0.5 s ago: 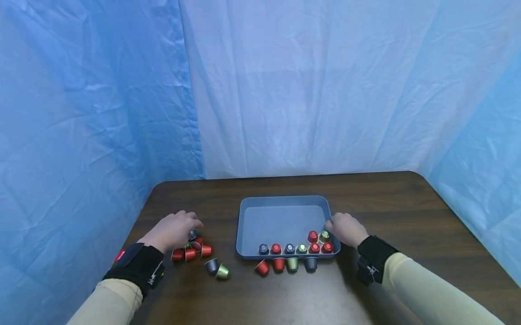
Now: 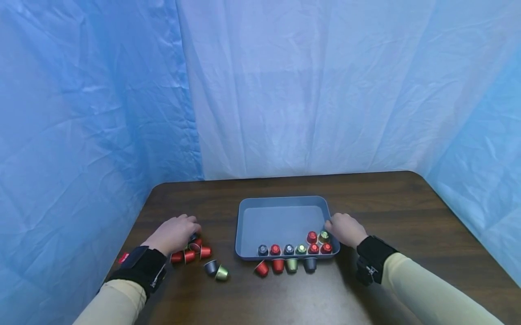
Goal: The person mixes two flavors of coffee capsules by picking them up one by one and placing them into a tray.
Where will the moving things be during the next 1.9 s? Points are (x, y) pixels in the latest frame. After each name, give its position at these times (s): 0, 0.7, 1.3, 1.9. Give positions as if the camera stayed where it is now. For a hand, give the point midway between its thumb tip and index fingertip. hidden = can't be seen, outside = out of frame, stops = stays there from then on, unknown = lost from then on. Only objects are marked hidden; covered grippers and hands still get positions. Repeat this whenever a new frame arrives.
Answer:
dark blue coffee capsule: (193, 237) (197, 236) (195, 224) (210, 214)
left hand: (193, 238) (195, 239) (196, 226) (213, 217)

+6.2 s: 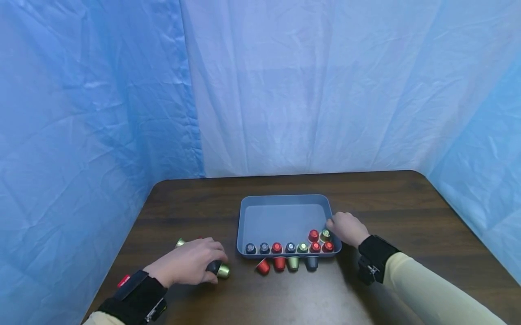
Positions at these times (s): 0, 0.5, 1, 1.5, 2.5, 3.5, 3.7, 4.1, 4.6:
green coffee capsule: (223, 271) (225, 270) (226, 269) (228, 269) (225, 249) (232, 229) (235, 226) (241, 223) (248, 221)
left hand: (221, 271) (223, 271) (229, 271) (230, 272) (227, 251) (237, 233) (238, 229) (246, 225) (252, 225)

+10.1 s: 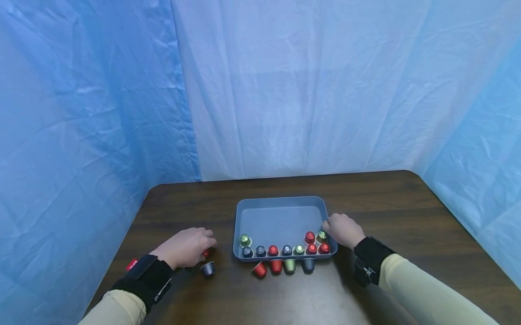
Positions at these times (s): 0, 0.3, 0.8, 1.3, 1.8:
red coffee capsule: (205, 253) (207, 251) (209, 242) (218, 225) (233, 217)
left hand: (208, 255) (207, 255) (213, 245) (221, 230) (234, 221)

